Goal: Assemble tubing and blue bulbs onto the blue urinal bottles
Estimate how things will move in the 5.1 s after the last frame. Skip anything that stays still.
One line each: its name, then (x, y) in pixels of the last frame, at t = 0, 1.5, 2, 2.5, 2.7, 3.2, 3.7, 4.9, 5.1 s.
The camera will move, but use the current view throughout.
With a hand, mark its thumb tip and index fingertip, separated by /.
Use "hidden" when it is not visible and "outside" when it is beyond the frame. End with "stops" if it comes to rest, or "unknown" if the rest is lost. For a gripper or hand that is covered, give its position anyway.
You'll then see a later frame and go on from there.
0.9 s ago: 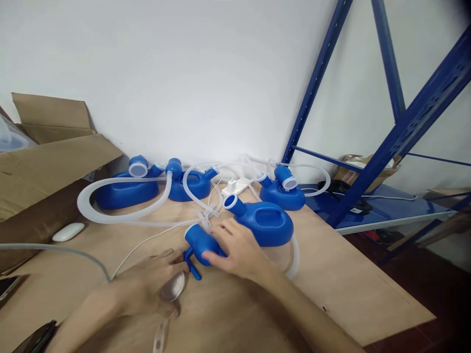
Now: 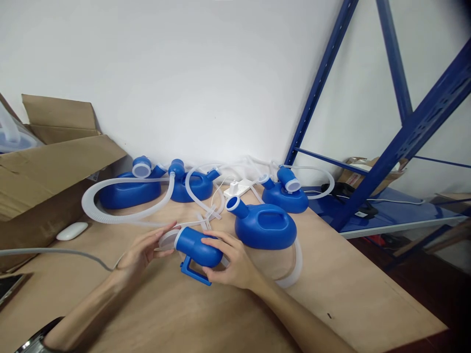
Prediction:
blue bulb with handle: (199, 248) (194, 261) (198, 265) (199, 258) (199, 254) (202, 252) (205, 254) (204, 246) (203, 248)
translucent white cap with strap: (169, 240) hidden hidden (170, 254) (171, 250) (176, 246) (179, 249) (176, 240) (176, 238)
right hand: (205, 269)/(200, 240) (198, 295)/(196, 241) (203, 297)/(198, 242) (207, 279)/(202, 237) (208, 273)/(204, 233) (209, 269)/(207, 233) (211, 265)/(208, 233) (214, 246)/(210, 232) (212, 249)/(207, 232)

